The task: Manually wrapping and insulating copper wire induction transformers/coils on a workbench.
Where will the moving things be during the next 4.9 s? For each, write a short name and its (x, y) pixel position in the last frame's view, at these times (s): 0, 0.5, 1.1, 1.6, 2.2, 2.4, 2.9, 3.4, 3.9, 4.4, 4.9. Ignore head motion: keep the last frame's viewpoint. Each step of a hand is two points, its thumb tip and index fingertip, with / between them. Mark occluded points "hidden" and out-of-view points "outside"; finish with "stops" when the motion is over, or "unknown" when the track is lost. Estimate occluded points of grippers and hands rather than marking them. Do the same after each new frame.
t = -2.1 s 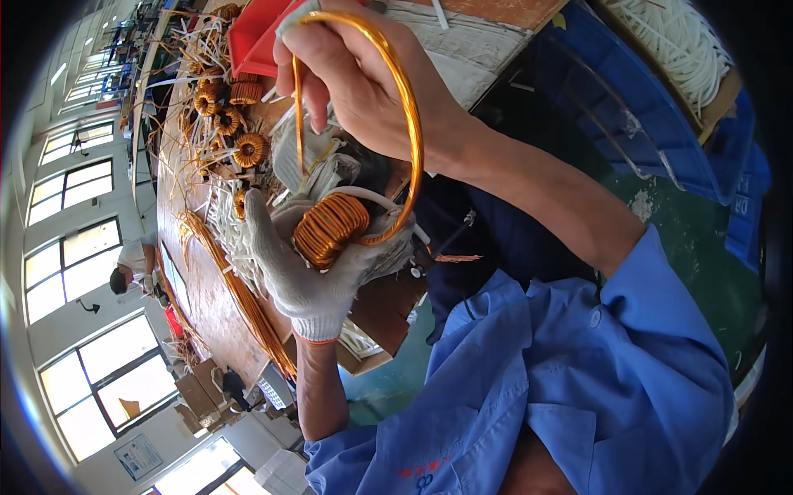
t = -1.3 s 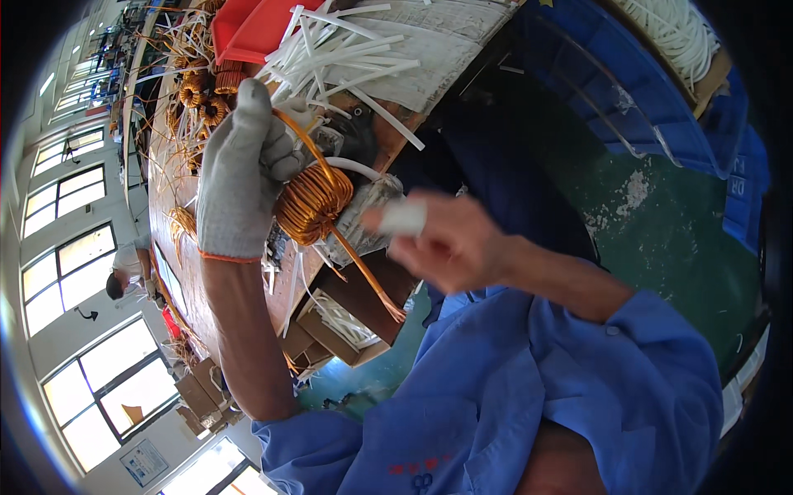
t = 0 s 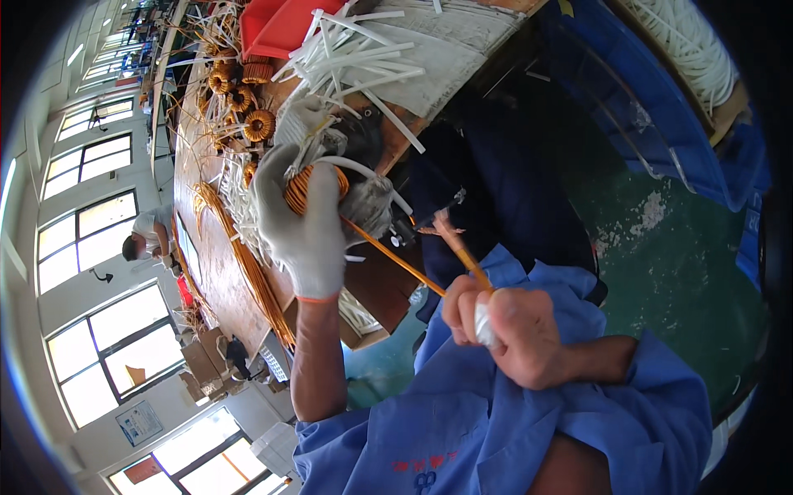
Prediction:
copper wire toroidal coil with leads: (312, 189) (336, 186) (357, 184) (351, 184) (373, 193) (370, 196) (320, 194) (338, 189) (324, 193) (330, 180) (330, 182)
long white insulating sleeve: hidden hidden hidden (638, 21) (686, 201) (693, 198) (598, 216) (583, 203) (443, 207) (411, 103) (412, 87)
left hand: (323, 175)/(296, 152) (541, 221)/(569, 203) (543, 230)/(563, 217) (551, 214)/(569, 206) (551, 228)/(567, 222) (551, 230)/(567, 223) (526, 229)/(553, 213) (360, 192)/(368, 159) (276, 159)/(339, 149) (351, 184)/(334, 145) (347, 180)/(326, 146)

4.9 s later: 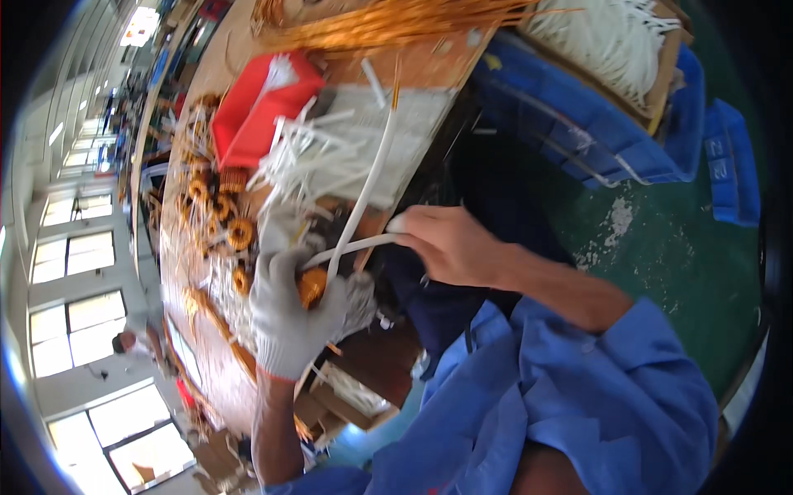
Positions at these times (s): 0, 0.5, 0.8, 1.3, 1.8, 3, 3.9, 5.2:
copper wire toroidal coil with leads: (315, 286) (311, 295) (312, 287) (327, 287) hidden hidden (306, 261) (306, 261)
long white insulating sleeve: (369, 188) (367, 246) (314, 221) (301, 203) (287, 181) (262, 200) (271, 201) (273, 198)
white zip tie: hidden hidden hidden hidden (288, 74) (262, 243) (293, 249) (295, 250)
left hand: (329, 281)/(305, 255) (286, 261)/(302, 254) (330, 281)/(307, 260) (346, 281)/(310, 265) (350, 277)/(321, 260) (322, 260)/(322, 250) (324, 252)/(321, 233) (324, 256)/(324, 248)
right hand: (399, 247)/(401, 242) (351, 147)/(358, 187) (254, 154)/(264, 184) (292, 64)/(293, 66) (315, 58)/(316, 54) (367, 286)/(370, 276) (316, 253)/(332, 237) (324, 250)/(322, 242)

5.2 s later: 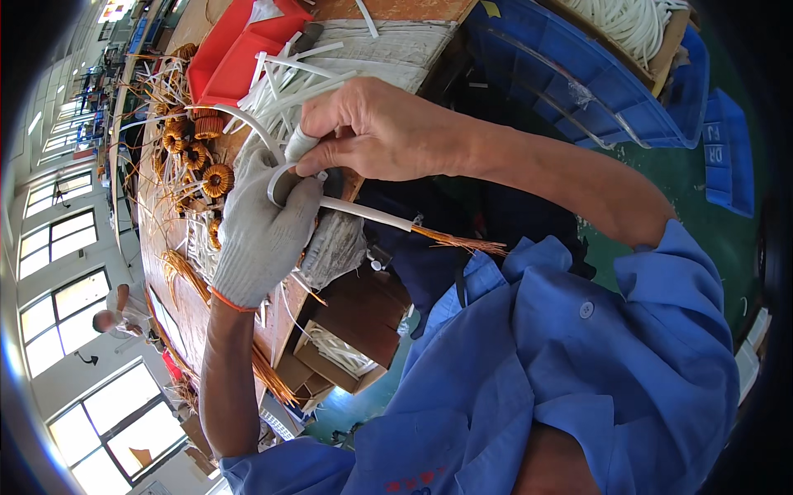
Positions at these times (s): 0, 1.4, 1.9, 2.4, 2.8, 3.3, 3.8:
copper wire toroidal coil with leads: (287, 192) (289, 238) (284, 236) (291, 225) (292, 216) (300, 201) (310, 185)
long white insulating sleeve: (252, 123) (250, 135) (266, 115) (243, 158) (250, 150) (296, 122) (350, 95)
white zip tie: (275, 179) (323, 177) (323, 170) (329, 172) (318, 177) hidden hidden
left hand: (307, 184)/(308, 178) (304, 145)/(296, 185) (260, 83)/(286, 122) (318, 209)/(296, 197) (323, 209)/(296, 198) (331, 227)/(299, 190) (341, 161)/(340, 128)
right hand: (307, 175)/(305, 168) (384, 190)/(390, 173) (369, 127)/(375, 200) (358, 193)/(349, 202) (333, 132)/(359, 168) (231, 132)/(281, 162) (389, 210)/(423, 221)

